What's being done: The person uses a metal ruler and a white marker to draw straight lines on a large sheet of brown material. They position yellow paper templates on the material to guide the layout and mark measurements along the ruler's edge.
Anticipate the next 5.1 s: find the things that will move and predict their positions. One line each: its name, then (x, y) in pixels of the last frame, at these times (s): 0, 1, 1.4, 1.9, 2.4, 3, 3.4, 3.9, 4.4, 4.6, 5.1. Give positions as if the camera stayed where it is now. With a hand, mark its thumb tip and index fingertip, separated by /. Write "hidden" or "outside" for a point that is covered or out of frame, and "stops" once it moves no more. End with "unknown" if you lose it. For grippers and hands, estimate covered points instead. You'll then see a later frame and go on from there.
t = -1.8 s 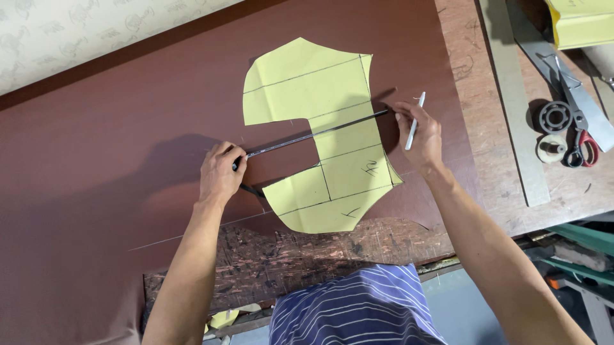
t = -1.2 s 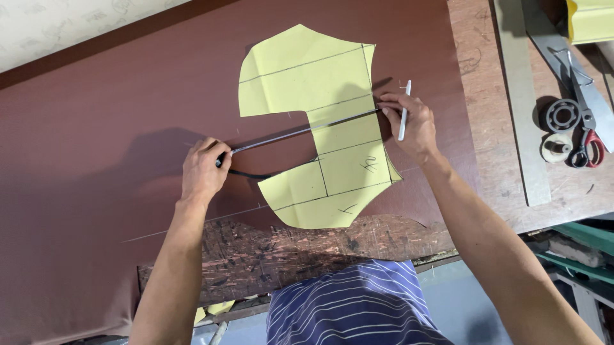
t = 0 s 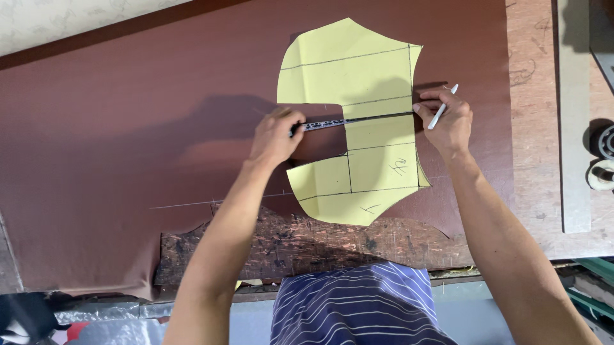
tape measure: (331, 124) (349, 118) (352, 118) (339, 124) (337, 123) (314, 182) (337, 158) (337, 152) stops
white marker: (442, 107) (444, 105) (443, 107) (406, 140) (369, 167) (373, 142) (450, 132) (371, 146) (362, 151) stops
U-shaped yellow paper template marked F2: (378, 123) (378, 123) (378, 123) (378, 123) (362, 127) (259, 176) stops
left hand: (301, 127)/(299, 121) (328, 122)/(319, 121) (328, 123)/(319, 121) (323, 127)/(314, 124) (316, 127)/(307, 127) (313, 212)/(309, 216) (341, 182)/(336, 191) (340, 180)/(334, 185) stops
right hand: (418, 106)/(423, 97) (419, 105)/(425, 96) (417, 106)/(422, 97) (389, 137)/(391, 117) (354, 162)/(351, 148) (356, 141)/(352, 128) (428, 131)/(422, 121) (361, 155)/(348, 152) (356, 158)/(340, 157) stops

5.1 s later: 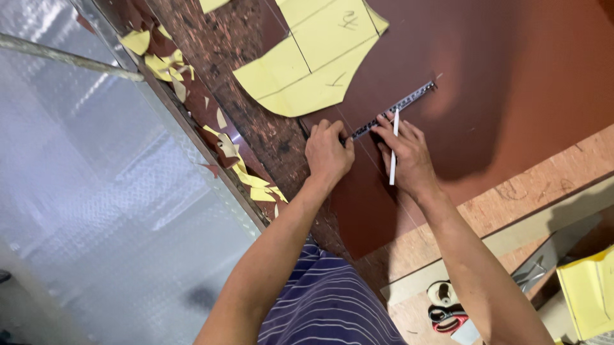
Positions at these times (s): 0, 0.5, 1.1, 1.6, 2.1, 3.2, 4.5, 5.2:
tape measure: (382, 118) (381, 118) (383, 112) (387, 116) (387, 117) (381, 114) (445, 180) (447, 187)
white marker: (394, 147) (394, 147) (462, 122) (485, 106) (480, 110) (521, 131) (555, 180) (543, 185)
left hand: (350, 142)/(343, 140) (349, 141)/(342, 139) (350, 139)/(341, 137) (353, 141)/(343, 139) (353, 141)/(343, 140) (349, 139)/(340, 139) (412, 204)/(405, 204) (415, 208)/(409, 207)
right hand: (382, 146)/(375, 129) (380, 144)/(372, 129) (445, 109)/(441, 87) (458, 99)/(458, 89) (453, 99)/(453, 90) (493, 116)/(493, 108) (535, 163)/(533, 148) (516, 169)/(516, 159)

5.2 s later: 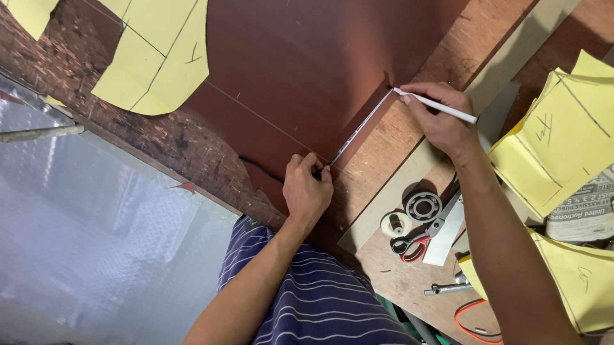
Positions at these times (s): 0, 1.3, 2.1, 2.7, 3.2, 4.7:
tape measure: (352, 138) (350, 146) (335, 147) (347, 143) (276, 94) (246, 70)
white marker: (436, 105) (450, 204) (376, 291) (348, 265) (361, 242) (312, 187)
left hand: (328, 170)/(321, 172) (326, 177)/(318, 173) (316, 173)/(311, 162) (323, 171)/(318, 165) (254, 137)/(250, 139) (222, 106)/(215, 112)
right hand: (405, 98)/(403, 86) (420, 183)/(421, 171) (354, 265)/(361, 251) (330, 245)/(337, 233) (347, 219)/(354, 205) (299, 165)/(301, 154)

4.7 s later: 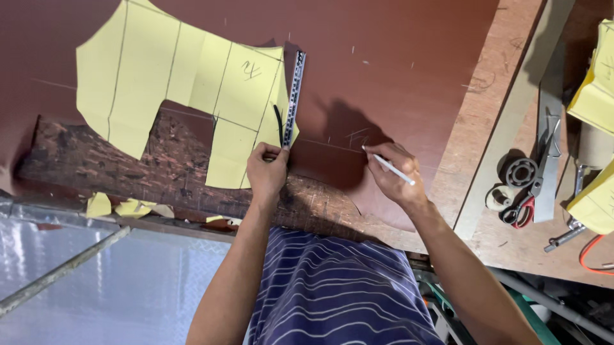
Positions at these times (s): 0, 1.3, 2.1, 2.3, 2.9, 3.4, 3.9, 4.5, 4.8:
tape measure: (292, 113) (286, 116) (227, 90) (240, 99) (259, 99) (340, 120) (354, 153) (374, 167) (374, 167)
white marker: (390, 167) (454, 180) (589, 224) (583, 217) outside (418, 176) (533, 179) (446, 170) (448, 170)
yellow paper template marked BR: (596, 203) (596, 203) (596, 203) (586, 185) outside (451, 100) (387, 95) stops
left hand: (286, 148)/(281, 155) (279, 149)/(273, 154) (228, 121)/(224, 120) (242, 131)/(238, 134) (251, 130)/(241, 132) (327, 156)/(322, 156) (338, 182)/(331, 184) (355, 190)/(348, 191) (353, 190)/(345, 190)
right hand: (370, 157)/(368, 148) (445, 164)/(444, 159) (578, 211)/(605, 211) outside outside (408, 167)/(416, 151) (520, 168)/(537, 152) (433, 164)/(438, 148) (434, 165)/(437, 149)

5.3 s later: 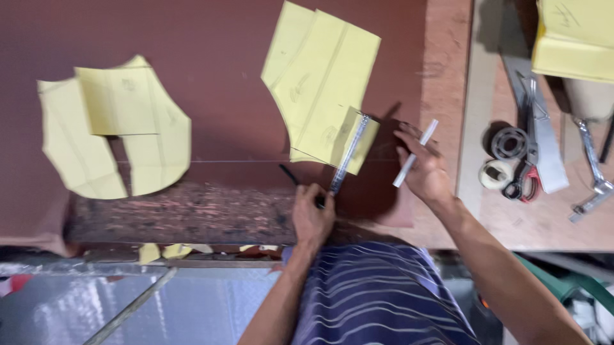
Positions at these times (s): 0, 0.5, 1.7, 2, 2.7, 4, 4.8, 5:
tape measure: (344, 166) (218, 130) (315, 139) (369, 106) (417, 58) (407, 66) (218, 138) (208, 173)
white marker: (415, 153) (418, 156) (558, 53) outside outside outside (456, 158) (321, 175)
folded yellow paper template marked F1: (576, 36) hidden (461, 45) (418, 50) stops
curved yellow paper template with two lines: hidden hidden hidden outside (597, 115) (601, 111) (507, 139) (507, 139)
left hand: (331, 193)/(324, 196) (220, 167)/(216, 174) (297, 169)/(292, 172) (335, 112)/(327, 111) (384, 43)/(382, 36) (371, 48)/(376, 41) (225, 171)/(223, 170) (214, 199)/(212, 198)
right hand: (404, 151)/(401, 134) (401, 152)/(398, 137) (545, 26)/(554, 27) outside outside outside (437, 153)/(465, 133) (305, 179)/(308, 147)

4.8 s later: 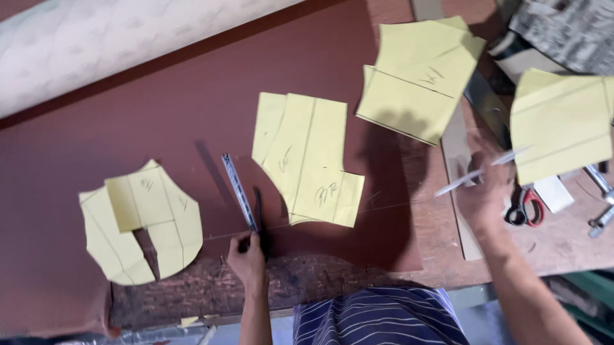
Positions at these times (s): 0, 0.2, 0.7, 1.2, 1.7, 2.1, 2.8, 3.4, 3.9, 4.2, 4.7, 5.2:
tape measure: (244, 203) (240, 238) (250, 223) (257, 209) (261, 206) (266, 205) (268, 205) (268, 204) (271, 204) (273, 206) (272, 205) (264, 202)
white marker: (480, 172) (347, 218) (380, 162) (416, 153) (453, 144) (346, 183) (346, 187) (343, 160) (396, 84) (349, 148) (367, 114) (378, 183)
yellow paper template marked BR: (307, 158) (307, 158) (326, 144) (422, 131) (518, 118) (524, 72) stops
folded yellow paper template marked F1: (419, 79) (419, 79) (419, 79) (419, 79) (419, 79) (419, 79) (419, 79) (362, 106) (363, 120) (370, 104) (362, 78) (332, 113)
left hand: (255, 233)/(253, 232) (250, 263)/(248, 261) (255, 251)/(252, 249) (257, 239)/(256, 236) (263, 235)/(261, 235) (267, 236)/(264, 238) (269, 236)/(266, 239) (272, 232)/(270, 234) (274, 232)/(272, 233) (276, 232)/(274, 234) (275, 232)/(274, 233) (272, 227)/(272, 229)
right hand: (459, 172)/(481, 147) (333, 225)/(328, 195) (362, 155)/(365, 152) unknown

